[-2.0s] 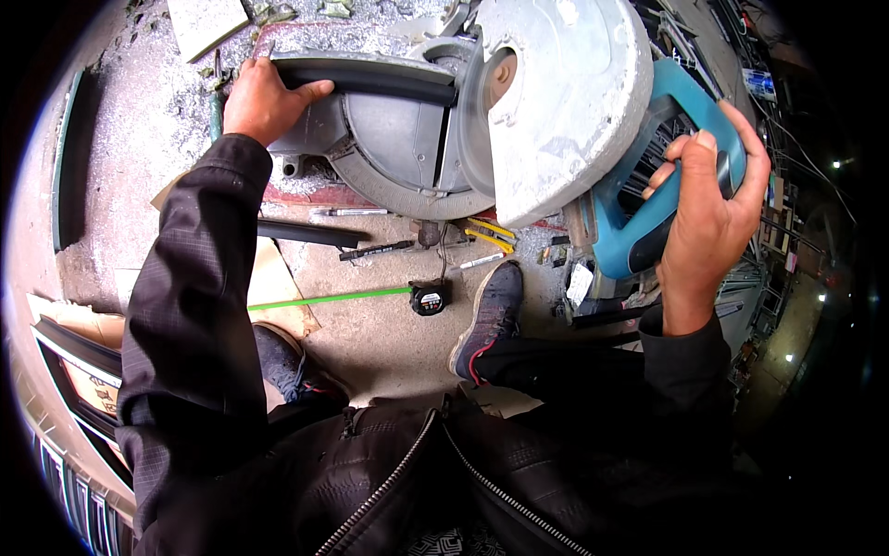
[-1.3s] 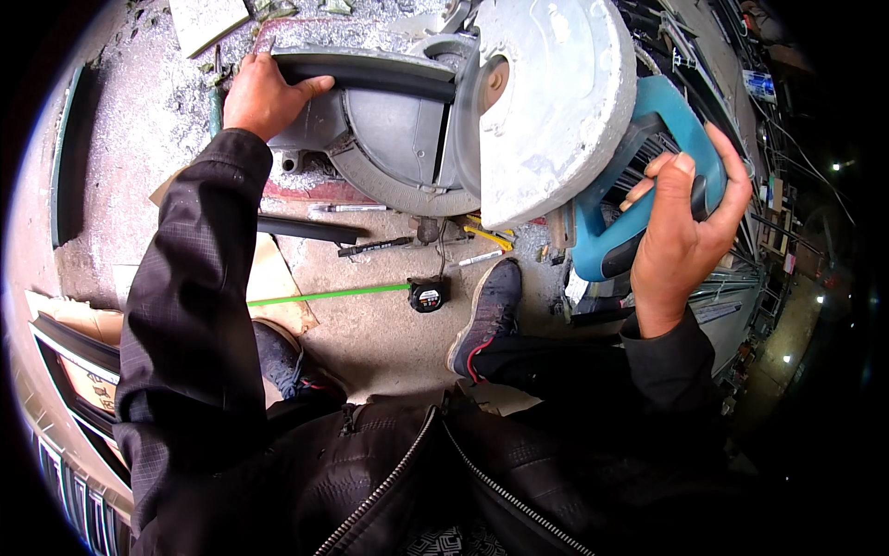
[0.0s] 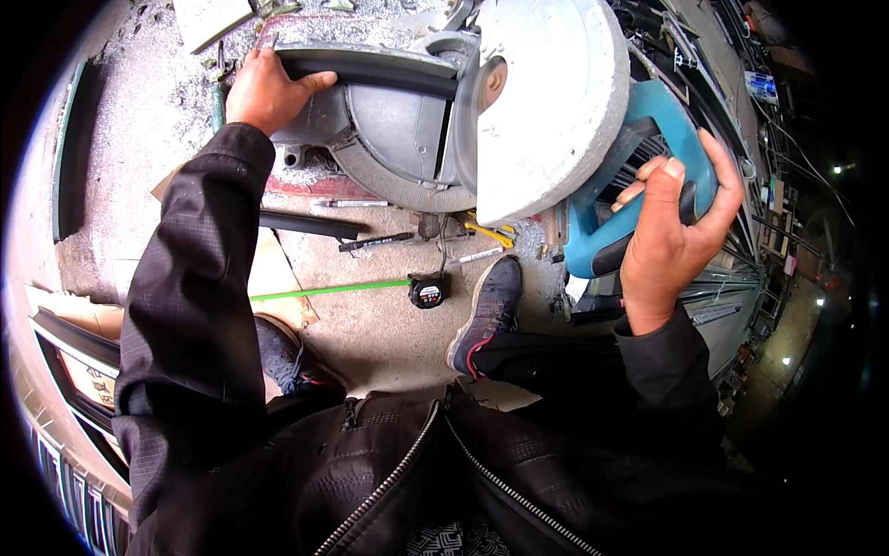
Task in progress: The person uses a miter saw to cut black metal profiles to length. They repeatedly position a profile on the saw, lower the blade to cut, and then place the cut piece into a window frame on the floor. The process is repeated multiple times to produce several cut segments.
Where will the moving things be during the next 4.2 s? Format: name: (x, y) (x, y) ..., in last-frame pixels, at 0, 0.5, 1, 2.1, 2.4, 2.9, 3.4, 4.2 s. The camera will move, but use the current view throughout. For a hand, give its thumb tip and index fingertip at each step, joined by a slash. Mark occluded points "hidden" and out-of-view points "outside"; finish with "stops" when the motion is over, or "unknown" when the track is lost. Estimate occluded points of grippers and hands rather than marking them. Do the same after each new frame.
short black metal profile: (366, 70) (366, 69) (367, 69) (367, 68) (367, 68) (369, 68) (311, 107) (145, 281)
miter saw head with grey guard and teal handle: (553, 107) (547, 108) (541, 111) (529, 115) (521, 118) (558, 99) (593, 30) (620, 2)
right hand: (667, 161)/(697, 134) (655, 168)/(689, 144) (645, 176)/(680, 153) (617, 193)/(661, 173) (607, 203)/(651, 182) (673, 148)/(703, 126) (722, 30)/(723, 21) (728, 18)/(720, 7)

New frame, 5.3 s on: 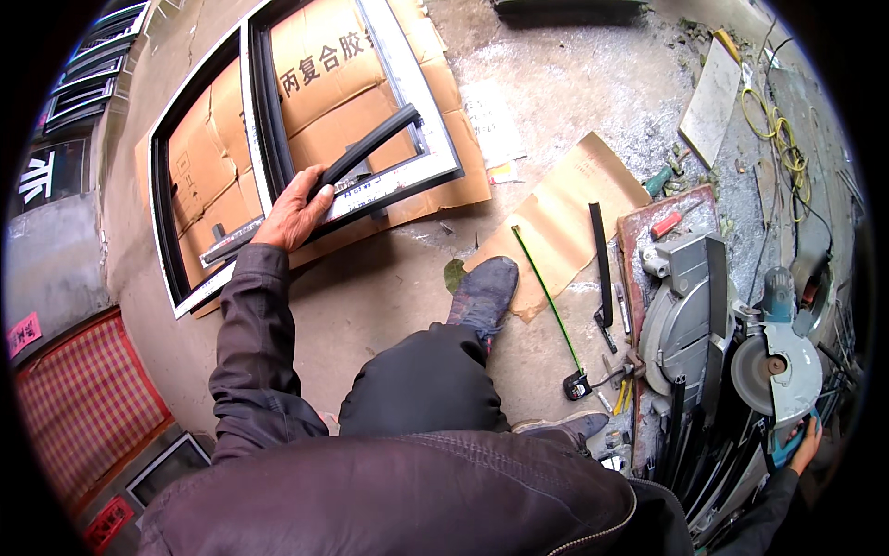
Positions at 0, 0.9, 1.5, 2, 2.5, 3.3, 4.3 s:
short black metal profile: (361, 149) (367, 158) (368, 155) (367, 149) (370, 156) (368, 170) (373, 158)
miter saw head with grey guard and teal handle: (793, 373) (796, 371) (797, 370) (799, 370) (799, 370) (815, 354) (800, 367)
left hand: (332, 189)/(329, 174) (336, 179)/(334, 179) (354, 166)/(333, 184) (351, 157)/(338, 180) (354, 162)/(345, 182) (364, 169)/(350, 193) (364, 158)/(346, 181)
right hand: (816, 415)/(813, 415) (819, 416)/(817, 414) (821, 414)/(818, 414) (821, 414)/(819, 414) (821, 413)/(820, 412) (839, 397)/(835, 394) (824, 408)/(821, 407)

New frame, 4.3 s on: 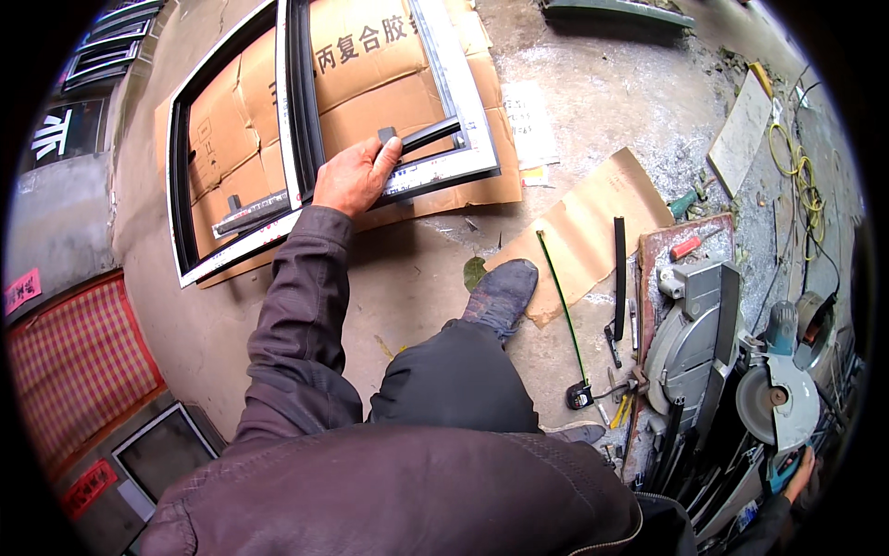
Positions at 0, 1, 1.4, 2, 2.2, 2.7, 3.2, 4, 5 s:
short black metal profile: (407, 145) (371, 78) (577, 90) (700, 298) (707, 295) stops
miter saw head with grey guard and teal handle: (793, 402) (794, 418) (789, 409) (775, 402) (769, 405) (764, 404) (762, 407) (743, 433) (726, 423)
left hand: (399, 143)/(376, 164) (338, 107)/(341, 135) (533, 109)/(523, 100) (695, 266)/(700, 259) (702, 268)/(703, 246) (709, 272)/(707, 240) (711, 278)/(707, 240) (708, 282)/(710, 233) (709, 286)/(706, 238)
right hand: (811, 445)/(808, 444) (813, 452)/(815, 445) (811, 443)/(808, 441) (811, 438)/(805, 438) (811, 441)/(808, 440) (810, 438)/(805, 436) (804, 446)/(803, 442) (764, 473)/(772, 469) (719, 476)/(735, 480)

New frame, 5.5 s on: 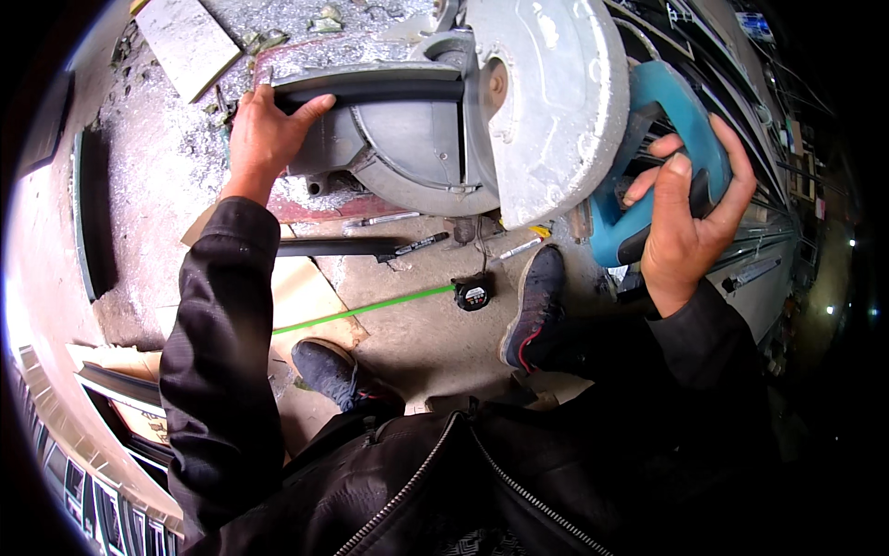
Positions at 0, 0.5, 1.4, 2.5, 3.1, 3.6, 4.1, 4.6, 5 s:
miter saw head with grey guard and teal handle: (560, 108) (559, 108) (557, 107) (560, 103) (579, 81) (572, 90) (565, 96) (562, 99) (558, 104)

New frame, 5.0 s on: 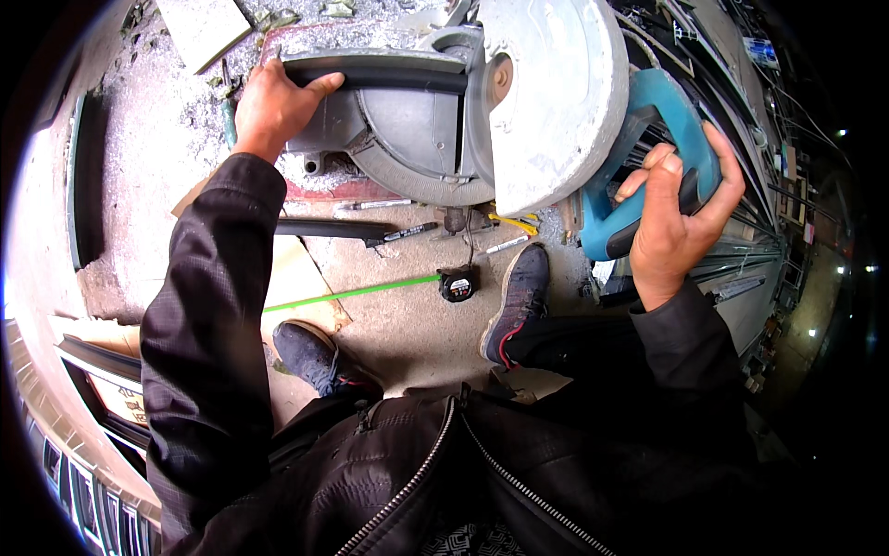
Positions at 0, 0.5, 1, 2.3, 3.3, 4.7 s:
short black metal profile: (374, 76) (372, 76) (373, 76) (263, 137) (132, 350) (155, 387)
miter saw head with grey guard and teal handle: (560, 101) (553, 104) (547, 105) (601, 2) outside outside
left hand: (338, 80)/(284, 84) (339, 80)/(285, 82) (340, 80)/(285, 84) (221, 170)/(206, 168) (109, 373)/(112, 365) (186, 417)/(188, 414)
right hand: (663, 157)/(699, 126) (650, 170)/(691, 138) (635, 180)/(682, 149) (722, 13)/outside (734, 9)/outside outside

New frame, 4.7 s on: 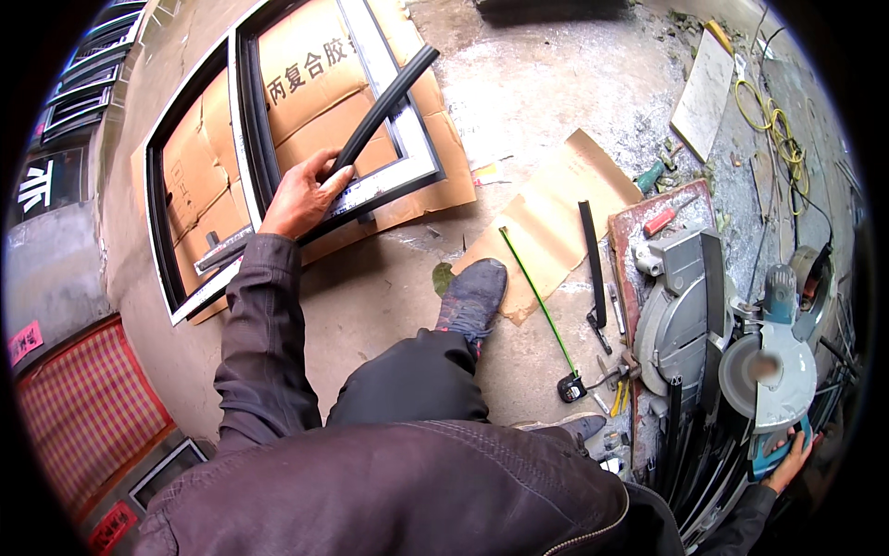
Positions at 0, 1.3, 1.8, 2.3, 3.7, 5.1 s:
short black metal profile: (374, 117) (367, 145) (350, 168) (353, 166) (356, 164) (360, 164)
left hand: (352, 170)/(340, 167) (343, 176)/(338, 157) (334, 187)/(316, 198) (328, 181)/(315, 198) (353, 172)/(334, 188) (361, 164)/(348, 180)

